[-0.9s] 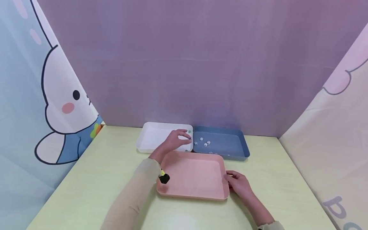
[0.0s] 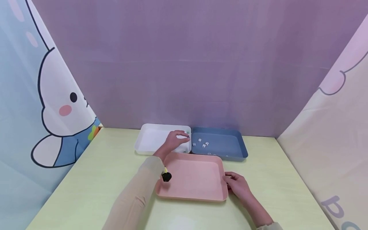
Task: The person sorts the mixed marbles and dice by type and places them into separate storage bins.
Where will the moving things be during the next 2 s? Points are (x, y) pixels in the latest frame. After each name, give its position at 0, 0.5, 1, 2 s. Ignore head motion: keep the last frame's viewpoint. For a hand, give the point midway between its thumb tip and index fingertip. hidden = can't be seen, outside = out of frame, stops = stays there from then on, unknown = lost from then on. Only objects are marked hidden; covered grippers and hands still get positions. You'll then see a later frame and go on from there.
small glass marble: (189, 137) (187, 148) hidden hidden
left hand: (188, 138) (189, 138) (186, 134) (172, 155)

